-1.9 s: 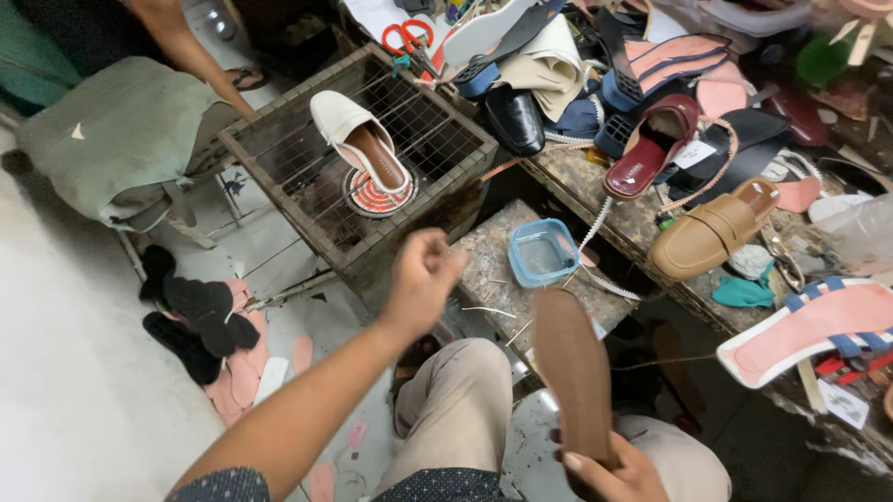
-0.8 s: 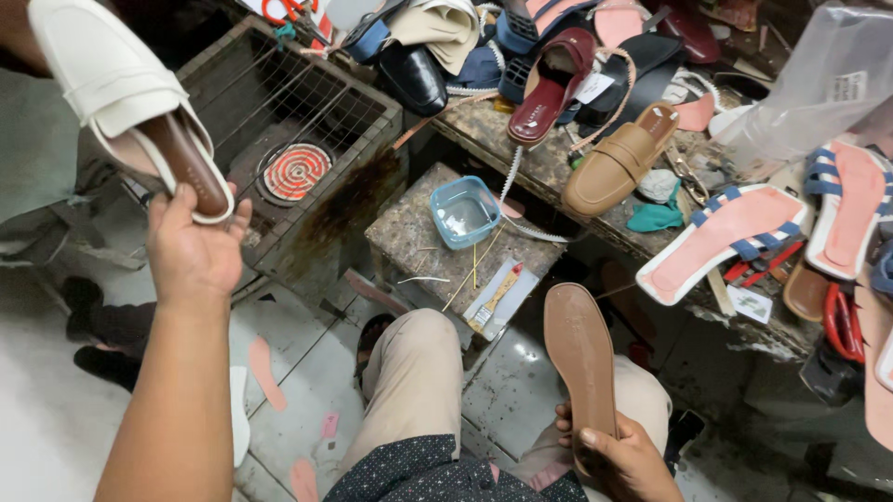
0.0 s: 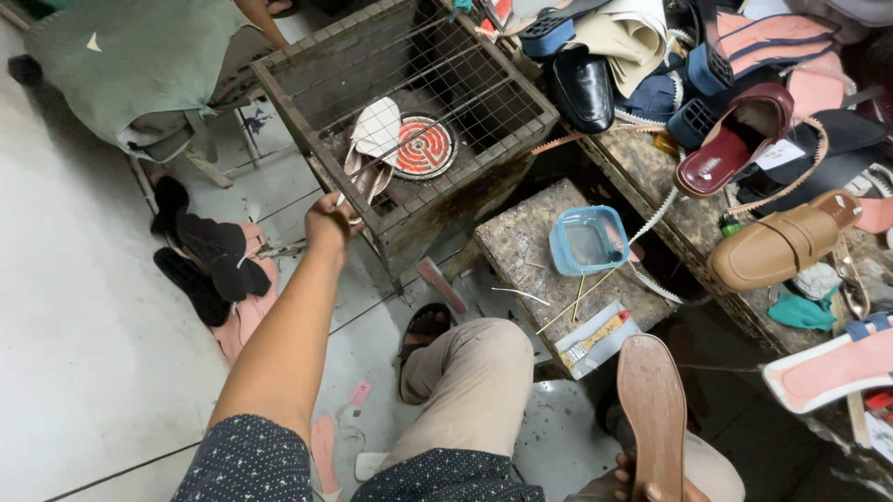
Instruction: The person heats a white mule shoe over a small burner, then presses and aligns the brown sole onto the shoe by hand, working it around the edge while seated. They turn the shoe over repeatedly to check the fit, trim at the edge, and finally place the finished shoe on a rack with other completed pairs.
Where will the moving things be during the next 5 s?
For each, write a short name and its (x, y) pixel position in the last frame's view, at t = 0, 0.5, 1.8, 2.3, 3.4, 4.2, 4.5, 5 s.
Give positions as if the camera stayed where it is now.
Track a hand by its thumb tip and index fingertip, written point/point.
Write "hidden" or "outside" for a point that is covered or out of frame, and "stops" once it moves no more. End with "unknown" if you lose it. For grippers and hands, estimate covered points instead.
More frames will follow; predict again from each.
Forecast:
white mule shoe: (371, 148) (406, 143) (425, 144) (384, 166) (473, 350) (246, 274) (307, 219) (396, 150)
brown shoe sole: (656, 425) (654, 425) (664, 427) (664, 439) (595, 416) (665, 449) (667, 446) (672, 443)
left hand: (353, 185)/(361, 173) (391, 156)/(383, 150) (401, 150)/(407, 149) (355, 199)/(365, 188) (435, 383)/(431, 312) (188, 303)/(206, 287) (265, 228)/(274, 221) (359, 141)/(373, 140)
right hand: (638, 459)/(628, 425) (649, 458)/(634, 429) (656, 463)/(639, 436) (648, 485)/(627, 464) (589, 451)/(548, 411) (650, 491)/(634, 466) unknown

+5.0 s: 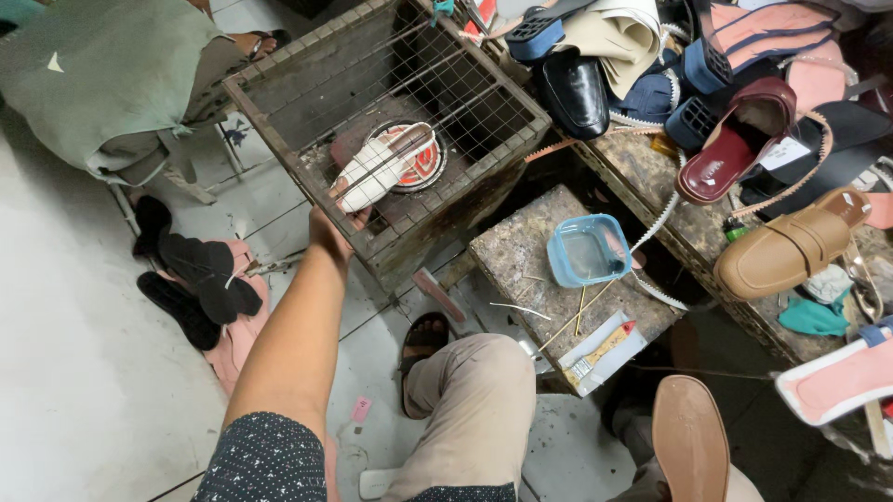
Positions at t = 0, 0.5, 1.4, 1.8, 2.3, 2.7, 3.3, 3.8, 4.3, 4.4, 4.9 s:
white mule shoe: (380, 166) (374, 166) (320, 308) (708, 497) outside outside outside outside outside outside outside
brown shoe sole: (682, 456) (686, 451) (562, 465) (539, 454) (575, 494) (606, 445) (572, 458) (596, 452) (598, 447) (596, 445) outside
left hand: (341, 158)/(356, 156) (334, 161)/(345, 158) (273, 370)/(289, 335) outside/(601, 482) outside/(623, 483) (596, 431)/(610, 397) (552, 395)/(599, 355) (569, 418)/(650, 426) (575, 429)/(648, 444) (576, 429)/(649, 445) (580, 436)/(646, 444)

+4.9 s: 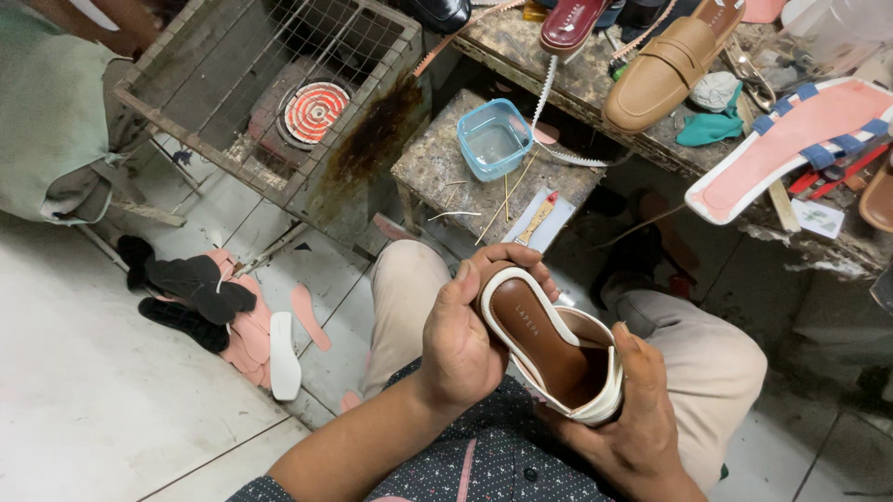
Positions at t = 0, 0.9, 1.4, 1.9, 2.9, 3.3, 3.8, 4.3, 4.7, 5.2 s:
white mule shoe: (557, 349) (551, 347) (535, 362) (569, 339) (513, 354) (523, 358) (525, 358) (531, 139) (502, 181) (481, 196)
brown shoe sole: (537, 318) (566, 328) (582, 335) (522, 347) (545, 336) (564, 359) (570, 370) (554, 252) (543, 170) (526, 182)
left hand: (462, 264)/(526, 257) (461, 270)/(529, 256) (442, 276)/(513, 268) (478, 258)/(521, 222) (490, 244)/(510, 215) (522, 272)/(530, 222) (533, 284)/(537, 229) (449, 233)/(458, 222) (497, 295)/(499, 275) (521, 314)/(519, 271)
right hand: (548, 413)/(625, 326) (546, 408)/(609, 326) (534, 405)/(601, 352) (554, 413)/(610, 316) (546, 411)/(562, 346) (552, 304)/(550, 282) (551, 300)/(546, 294) (645, 292)/(640, 281) (554, 303)/(540, 286) (534, 318)/(526, 312)

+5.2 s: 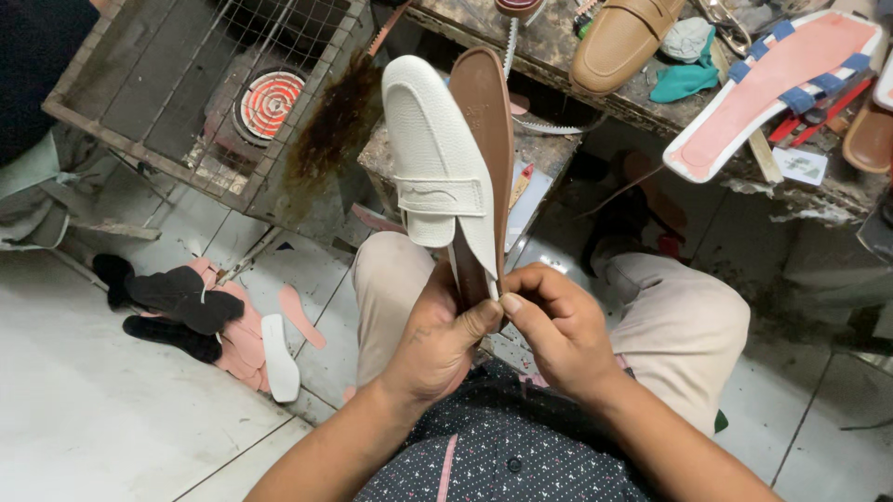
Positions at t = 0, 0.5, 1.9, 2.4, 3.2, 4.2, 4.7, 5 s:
white mule shoe: (442, 181) (457, 176) (461, 303) (431, 333) (440, 256) (399, 331) (396, 324) (383, 321)
brown shoe sole: (488, 160) (510, 148) (466, 243) (395, 282) (433, 311) (437, 360) (454, 305) (460, 298)
left hand: (494, 303)/(491, 257) (492, 293)/(479, 261) (443, 337)/(436, 298) (329, 293)/(407, 210) (391, 225)/(391, 208) (388, 310)/(446, 271) (396, 274)/(388, 260) (357, 258)/(372, 258)
right hand: (511, 303)/(503, 297) (513, 309)/(502, 288) (499, 292)/(496, 254) (479, 305)/(449, 277) (462, 274)/(450, 251) (492, 337)/(481, 324) (520, 231)/(482, 257) (513, 235)/(485, 226)

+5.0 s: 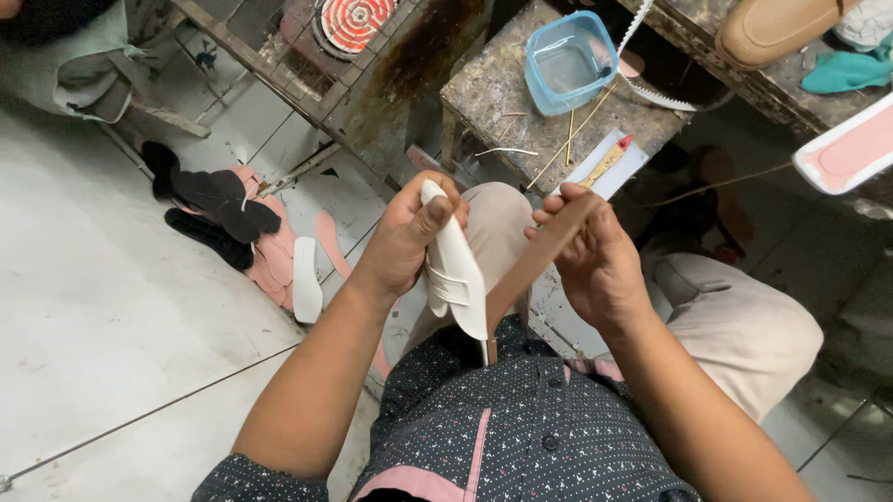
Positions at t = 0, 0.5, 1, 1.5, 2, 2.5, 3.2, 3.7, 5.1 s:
white mule shoe: (455, 272) (511, 298) (501, 308) (504, 328) (501, 332) (500, 329) (499, 326) (497, 326) (489, 308)
brown shoe sole: (530, 265) (496, 223) (478, 249) (477, 271) (480, 274) (480, 272) (483, 264) (502, 259) (524, 284)
left hand: (446, 199)/(453, 203) (477, 220)/(462, 191) (435, 215)/(509, 193) (449, 249)/(513, 231) (453, 266)/(519, 250) (451, 264)/(518, 247) (452, 265)/(516, 247) (480, 279)/(506, 248) (495, 265)/(508, 233)
right hand: (611, 210)/(575, 194) (543, 280)/(533, 246) (540, 279)/(533, 250) (537, 290)/(534, 266) (529, 298)/(530, 279) (525, 293)/(528, 277) (521, 290)/(523, 278) (523, 293)/(525, 283) (525, 278)/(525, 259)

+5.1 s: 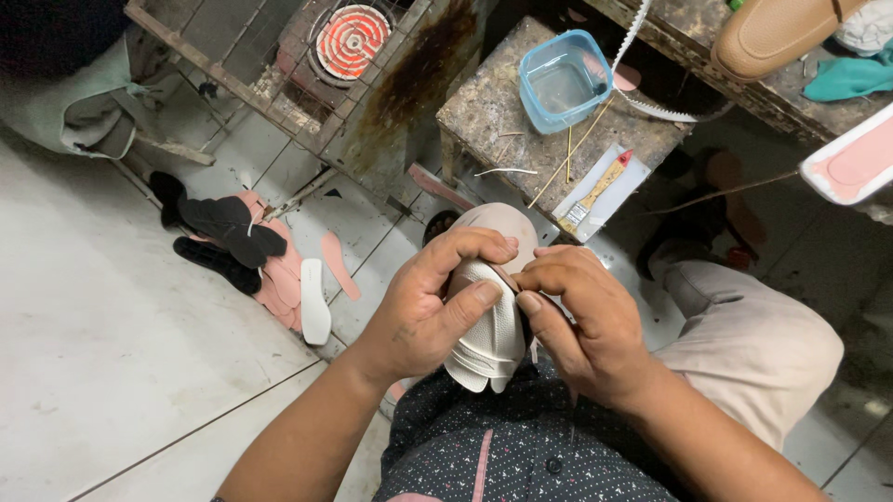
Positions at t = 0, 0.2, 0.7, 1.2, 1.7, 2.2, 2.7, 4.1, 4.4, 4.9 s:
white mule shoe: (487, 332) (484, 324) (477, 304) (474, 297) (471, 295) (473, 298) (539, 305) (476, 272) (472, 293) (477, 281)
brown shoe sole: (520, 307) (520, 301) (513, 301) (509, 295) (502, 296) (506, 299) (590, 258) (513, 268) (504, 303) (515, 282)
left hand: (490, 289)/(502, 256) (490, 271)/(508, 245) (489, 256)/(500, 228) (484, 260)/(493, 222) (479, 268)/(483, 216) (490, 282)/(492, 212) (483, 311)/(475, 317) (459, 385)/(473, 331) (481, 394)/(475, 321) (502, 373)/(492, 315)
right hand: (522, 300)/(521, 282) (521, 288)/(523, 264) (511, 270)/(513, 253) (508, 279)/(506, 257) (506, 292)/(501, 263) (512, 300)/(512, 269) (584, 307)/(601, 266) (495, 340)/(496, 312) (485, 355)/(494, 332) (490, 350)/(510, 326)

